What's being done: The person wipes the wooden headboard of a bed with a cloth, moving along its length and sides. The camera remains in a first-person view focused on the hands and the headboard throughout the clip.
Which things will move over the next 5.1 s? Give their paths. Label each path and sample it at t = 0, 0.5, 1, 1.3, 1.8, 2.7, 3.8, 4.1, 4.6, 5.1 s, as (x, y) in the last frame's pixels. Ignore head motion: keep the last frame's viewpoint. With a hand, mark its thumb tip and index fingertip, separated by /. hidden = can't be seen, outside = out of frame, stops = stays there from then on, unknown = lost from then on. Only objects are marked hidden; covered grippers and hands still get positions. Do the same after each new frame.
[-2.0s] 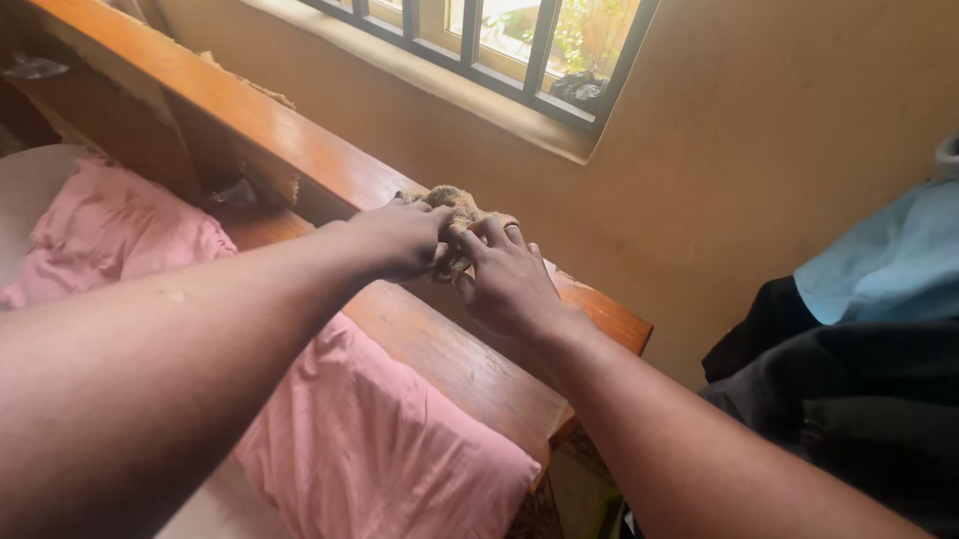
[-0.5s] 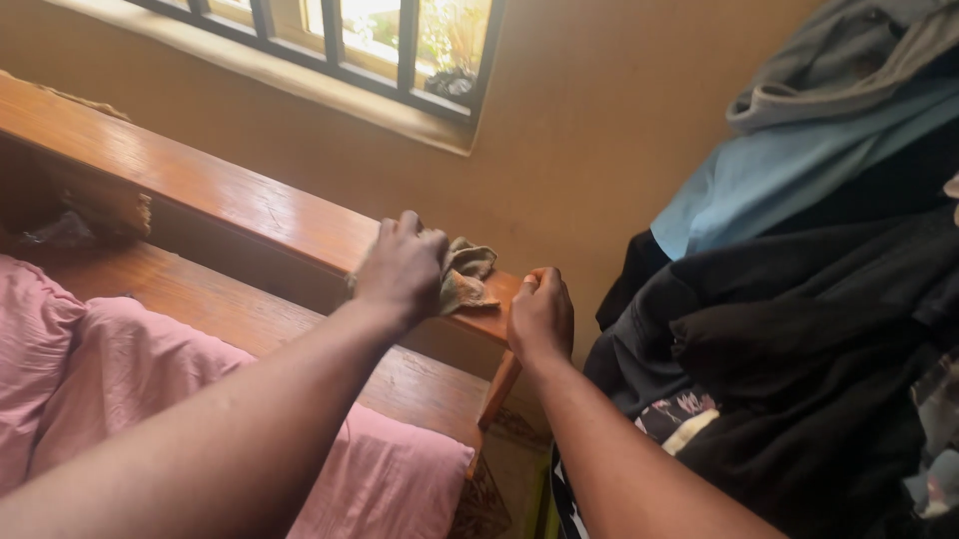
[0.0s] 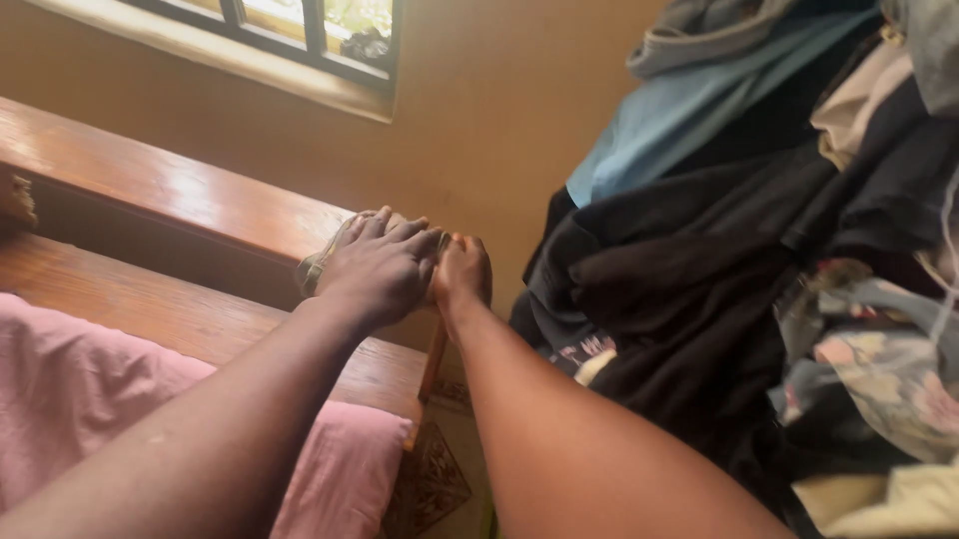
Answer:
frayed olive-brown cloth: (352, 260) (351, 247) (318, 222) (303, 198) (262, 225) (305, 227) (238, 213) (179, 187) (221, 214) (179, 213)
left hand: (429, 254)/(433, 235) (414, 235)/(414, 219) (345, 201)/(336, 188) (322, 179)/(302, 169) (304, 192)/(264, 173) (355, 230)/(309, 192) (287, 207)/(255, 176) (231, 188)/(189, 159) (289, 233)/(274, 196) (238, 229)/(231, 192)
right hand: (450, 238)/(437, 242) (448, 220)/(445, 236) (361, 232)/(402, 225) (372, 240)/(408, 235) (381, 240)/(412, 231) (393, 236)/(407, 230) (354, 233)/(384, 228) (351, 233)/(380, 227) (346, 230)/(382, 224) (328, 240)/(333, 222)

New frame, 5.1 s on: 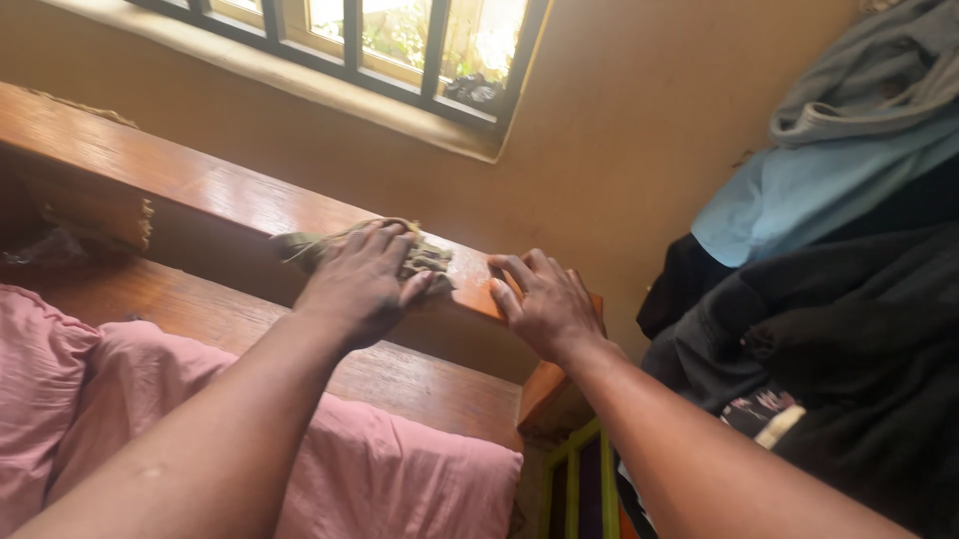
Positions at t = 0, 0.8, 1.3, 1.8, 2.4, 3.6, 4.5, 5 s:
frayed olive-brown cloth: (375, 255) (371, 247) (271, 221) (296, 215) (304, 225) (314, 224) (181, 171) (241, 205)
left hand: (427, 273)/(411, 236) (419, 263)/(386, 229) (303, 223)/(275, 195) (337, 221)/(298, 196) (351, 232)/(313, 204) (356, 230)/(316, 201) (217, 170)/(163, 151) (281, 206)/(233, 183)
right hand: (496, 285)/(492, 267) (457, 276)/(463, 264) (391, 245)/(401, 223) (393, 247)/(406, 233) (394, 248)/(407, 234) (394, 244)/(408, 230) (393, 244)/(403, 227) (359, 231)/(381, 222)

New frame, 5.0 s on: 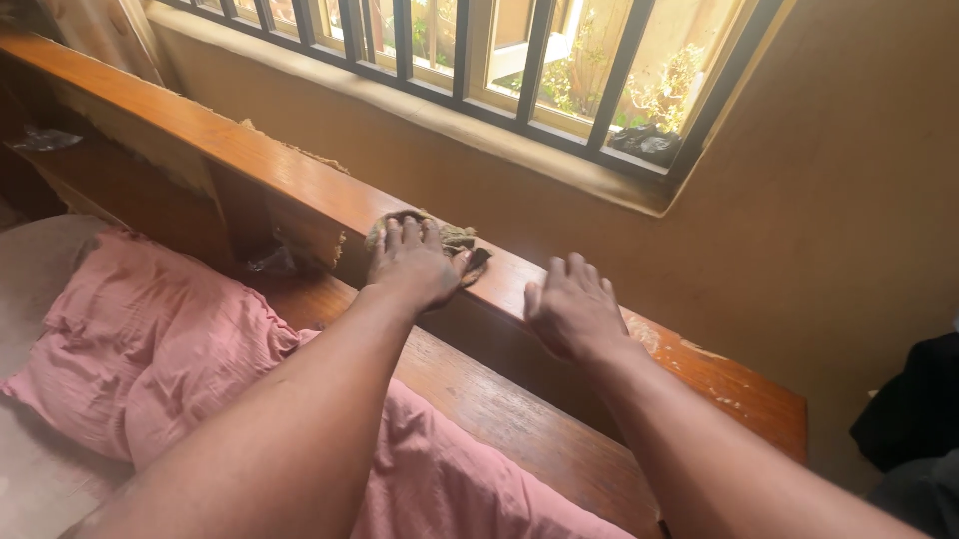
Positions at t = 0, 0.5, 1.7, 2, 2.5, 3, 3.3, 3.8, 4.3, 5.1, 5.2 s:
frayed olive-brown cloth: (430, 244) (446, 240) (411, 224) (404, 237) (368, 211) (376, 235) (354, 210) (395, 240) (351, 201) (385, 233) (387, 226)
left hand: (466, 249)/(425, 223) (460, 256)/(450, 230) (450, 226)/(417, 203) (434, 245)/(408, 216) (400, 214)/(366, 194) (404, 241)/(369, 213) (381, 209)/(337, 190) (422, 248)/(384, 218) (380, 203)/(346, 184) (426, 235)/(400, 211) (417, 230)/(393, 202)
right hand: (535, 283)/(554, 275) (493, 293)/(503, 270) (500, 249)/(515, 254) (459, 254)/(470, 244) (447, 263)/(463, 256) (450, 274)/(466, 271) (441, 270)/(449, 253) (436, 285)/(447, 252) (437, 292)/(440, 254) (420, 262)/(438, 248) (415, 261)/(434, 241)

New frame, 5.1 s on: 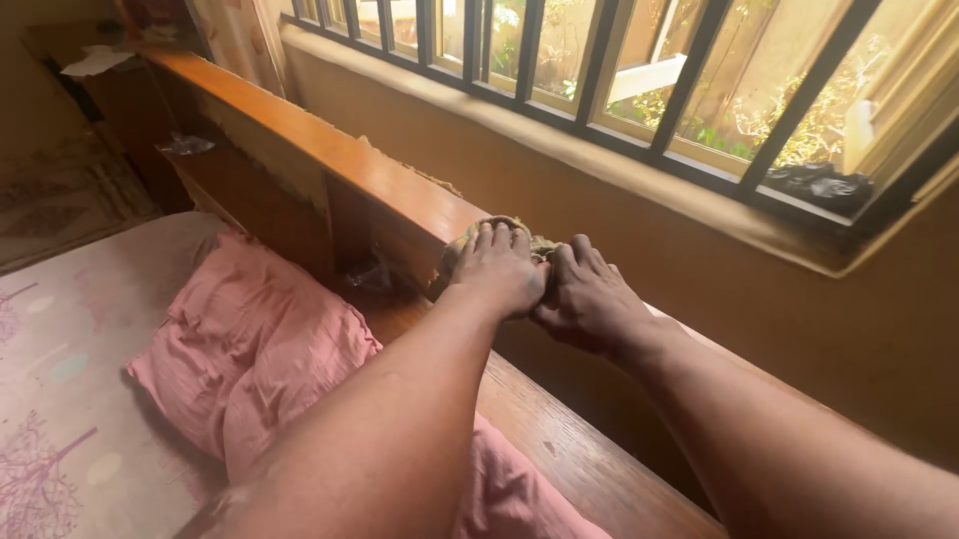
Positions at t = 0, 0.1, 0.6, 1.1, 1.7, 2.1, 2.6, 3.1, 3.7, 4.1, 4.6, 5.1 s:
frayed olive-brown cloth: (498, 252) (499, 243) (443, 206) (449, 208) (475, 228) (435, 197) (451, 212) (407, 206) (410, 196) (415, 205) (390, 192) (385, 195)
left hand: (545, 259)/(514, 228) (532, 252)/(506, 218) (468, 209)/(441, 187) (478, 210)/(446, 188) (510, 230)/(476, 205) (465, 199)/(435, 180) (478, 224)/(443, 195) (424, 202)/(394, 184) (426, 196)/(392, 178) (440, 216)/(407, 193) (415, 195)/(387, 174) (410, 193)/(376, 172)
right hand: (542, 289)/(560, 274) (539, 288)/(558, 267) (528, 305)/(547, 269) (524, 308)/(522, 249) (521, 308)/(523, 251) (519, 305)/(521, 251) (503, 305)/(517, 250) (437, 268)/(451, 204) (442, 262)/(455, 223) (436, 266)/(456, 232) (433, 265)/(455, 223) (440, 269)/(461, 228)

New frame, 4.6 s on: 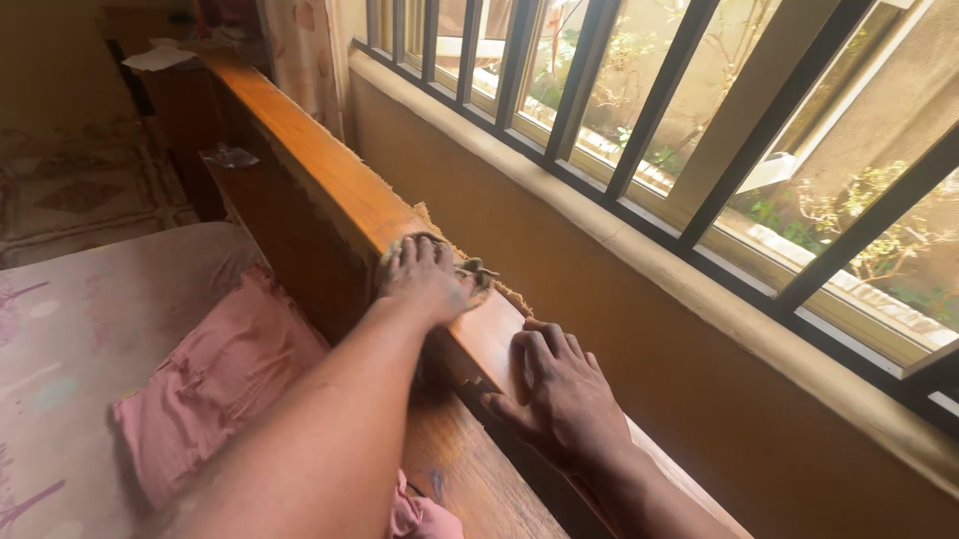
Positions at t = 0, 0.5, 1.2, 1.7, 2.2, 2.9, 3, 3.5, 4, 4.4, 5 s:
frayed olive-brown cloth: (437, 271) (432, 273) (436, 280) (407, 238) (405, 220) (379, 197) (378, 196) (390, 218) (393, 217) (403, 212) (398, 194)
left hand: (467, 281)/(437, 248) (460, 276)/(425, 244) (464, 284)/(423, 251) (432, 244)/(400, 217) (427, 225)/(397, 198) (406, 200)/(381, 177) (404, 196)/(380, 174) (414, 226)/(420, 204) (416, 222)/(417, 200) (428, 221)/(417, 199) (424, 208)/(410, 186)
right hand: (486, 403)/(517, 348) (495, 413)/(524, 356) (501, 421)/(533, 364) (494, 415)/(535, 352) (435, 341)/(465, 293) (399, 286)/(429, 245) (398, 285)/(427, 250) (403, 287)/(434, 249) (400, 278)/(432, 243) (409, 282)/(444, 243) (402, 277)/(445, 244)

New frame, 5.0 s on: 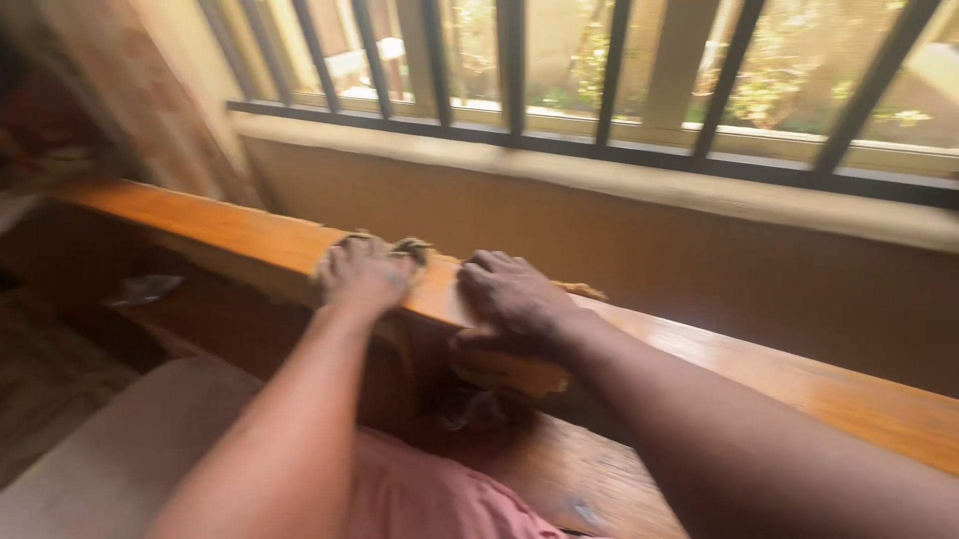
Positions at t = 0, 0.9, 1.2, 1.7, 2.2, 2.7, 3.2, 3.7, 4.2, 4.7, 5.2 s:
frayed olive-brown cloth: (375, 259) (355, 255) (374, 265) (326, 258) (359, 257) (377, 264) (296, 246) (292, 241) (286, 243) (271, 235) (298, 246)
left hand: (410, 259)/(379, 245) (382, 245)/(348, 238) (407, 260)/(377, 250) (358, 250)/(325, 239) (385, 251)/(346, 241) (409, 263)/(373, 248) (325, 236)/(291, 232) (324, 233)/(294, 231) (316, 238)/(287, 229) (297, 227)/(268, 224) (325, 239)/(305, 228)
right hand: (455, 340)/(471, 285) (449, 334)/(464, 285) (444, 334)/(461, 287) (440, 342)/(456, 290) (446, 339)/(454, 290) (446, 340)/(457, 292) (442, 338)/(455, 290) (409, 331)/(403, 283) (333, 304)/(351, 255) (335, 299)/(354, 257) (326, 307)/(349, 254)

